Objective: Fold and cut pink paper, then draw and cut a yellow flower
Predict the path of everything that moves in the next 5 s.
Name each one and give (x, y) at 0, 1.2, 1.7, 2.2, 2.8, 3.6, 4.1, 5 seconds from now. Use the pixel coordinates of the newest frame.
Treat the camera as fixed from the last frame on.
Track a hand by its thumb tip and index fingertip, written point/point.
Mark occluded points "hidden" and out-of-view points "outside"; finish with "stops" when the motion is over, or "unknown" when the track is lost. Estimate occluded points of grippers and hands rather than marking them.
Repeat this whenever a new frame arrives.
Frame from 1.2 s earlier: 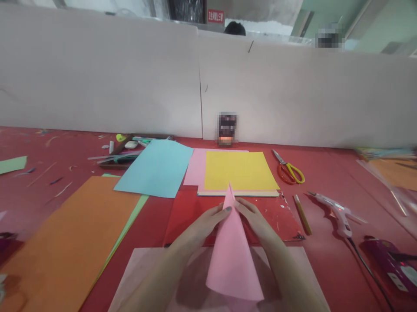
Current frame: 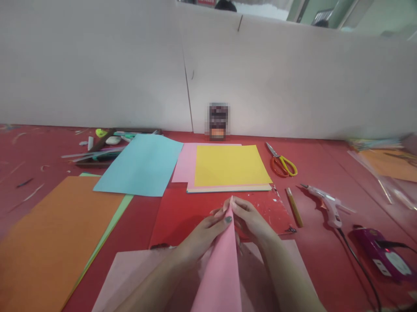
folded pink paper: (223, 265) (219, 268) (218, 268) (216, 268) (211, 269) (212, 270) (210, 263) (211, 270)
left hand: (230, 217)/(236, 212) (231, 219)/(238, 221) (228, 217)/(234, 229) (230, 217)/(231, 226) (233, 219)/(231, 229) (232, 225)/(232, 234) (227, 220)/(221, 231) (234, 237)/(236, 229)
right hand: (232, 204)/(226, 212) (229, 202)/(224, 212) (225, 203)/(216, 204) (226, 202)/(218, 206) (229, 198)/(221, 205) (225, 203)/(221, 204) (222, 207)/(215, 203) (231, 198)/(224, 204)

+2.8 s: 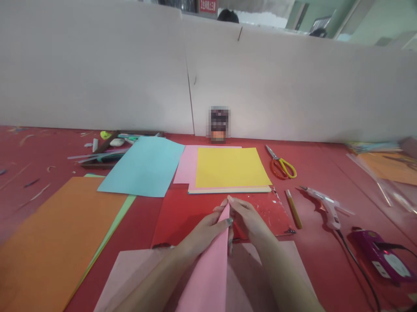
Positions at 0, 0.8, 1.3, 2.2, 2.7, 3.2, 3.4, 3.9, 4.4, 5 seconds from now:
folded pink paper: (212, 267) (213, 268) (210, 262) (212, 269) (208, 271) (210, 271) (213, 264) (211, 246) (214, 227) (216, 224)
left hand: (233, 219)/(232, 229) (232, 225)/(232, 234) (228, 220)/(221, 231) (234, 237)/(236, 229) (233, 245)/(236, 243) (232, 236)/(236, 231) (230, 220)/(230, 224) (219, 208)/(214, 218) (214, 203)/(209, 212) (210, 203)/(210, 205)
right hand: (230, 198)/(222, 205) (226, 203)/(221, 205) (222, 207)/(216, 203) (231, 199)/(225, 204) (233, 197)/(224, 208) (223, 205)/(215, 203) (230, 200)/(222, 195) (222, 206)/(216, 204) (221, 210)/(218, 209) (224, 212)/(221, 209)

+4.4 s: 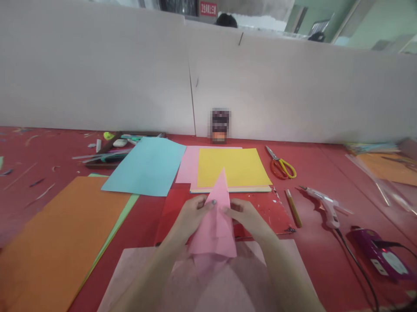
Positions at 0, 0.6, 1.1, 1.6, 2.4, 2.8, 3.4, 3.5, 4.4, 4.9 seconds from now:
folded pink paper: (216, 225) (218, 222) (220, 219) (219, 218) (220, 215) (220, 214) (222, 214) (223, 216) (221, 221) (220, 216)
left hand: (216, 202)/(211, 211) (212, 201)/(212, 204) (215, 208)/(206, 213) (215, 208)/(210, 211) (213, 209)/(210, 213) (213, 209)/(209, 213) (212, 208)/(214, 211) (210, 210)/(215, 209) (215, 210)/(218, 208) (213, 207)/(216, 205)
right hand: (223, 209)/(220, 208) (226, 210)/(222, 207) (228, 207)/(224, 202) (230, 205)/(224, 204) (232, 206)/(225, 202) (234, 204)/(227, 200) (235, 208)/(228, 205) (235, 208)/(230, 206) (230, 210)/(226, 207) (231, 209)/(227, 205)

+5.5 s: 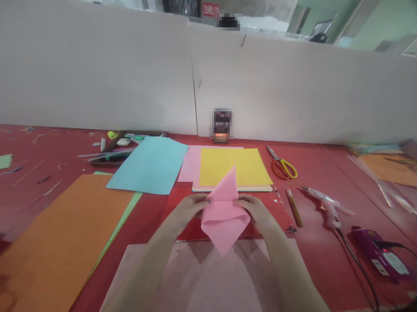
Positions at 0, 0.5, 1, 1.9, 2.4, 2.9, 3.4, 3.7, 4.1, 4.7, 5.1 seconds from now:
folded pink paper: (225, 213) (225, 208) (222, 215) (225, 213) (226, 206) (227, 204) stops

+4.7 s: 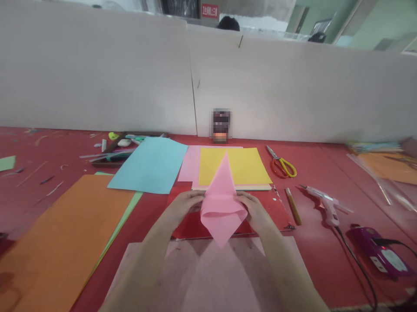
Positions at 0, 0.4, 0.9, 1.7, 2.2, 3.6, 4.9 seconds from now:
left hand: (205, 197)/(210, 197) (210, 198)/(212, 195) (210, 200)/(212, 198) (212, 204)/(214, 201) (209, 199)/(214, 199) stops

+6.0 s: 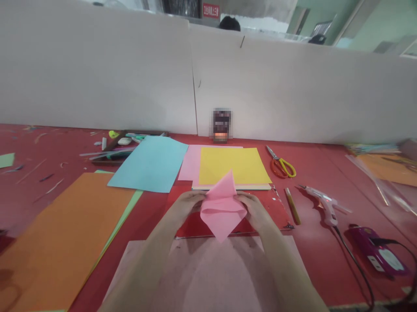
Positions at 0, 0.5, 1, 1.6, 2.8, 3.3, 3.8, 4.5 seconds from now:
folded pink paper: (223, 207) (221, 212) (220, 214) (221, 212) (221, 216) (220, 216) (221, 215) (223, 211)
left hand: (206, 196)/(209, 196) (205, 196)/(210, 193) (210, 197)/(209, 186) (214, 195)/(214, 196) (215, 198)/(214, 199) (216, 198)/(214, 200) (212, 194)/(213, 201) (205, 193)/(208, 191)

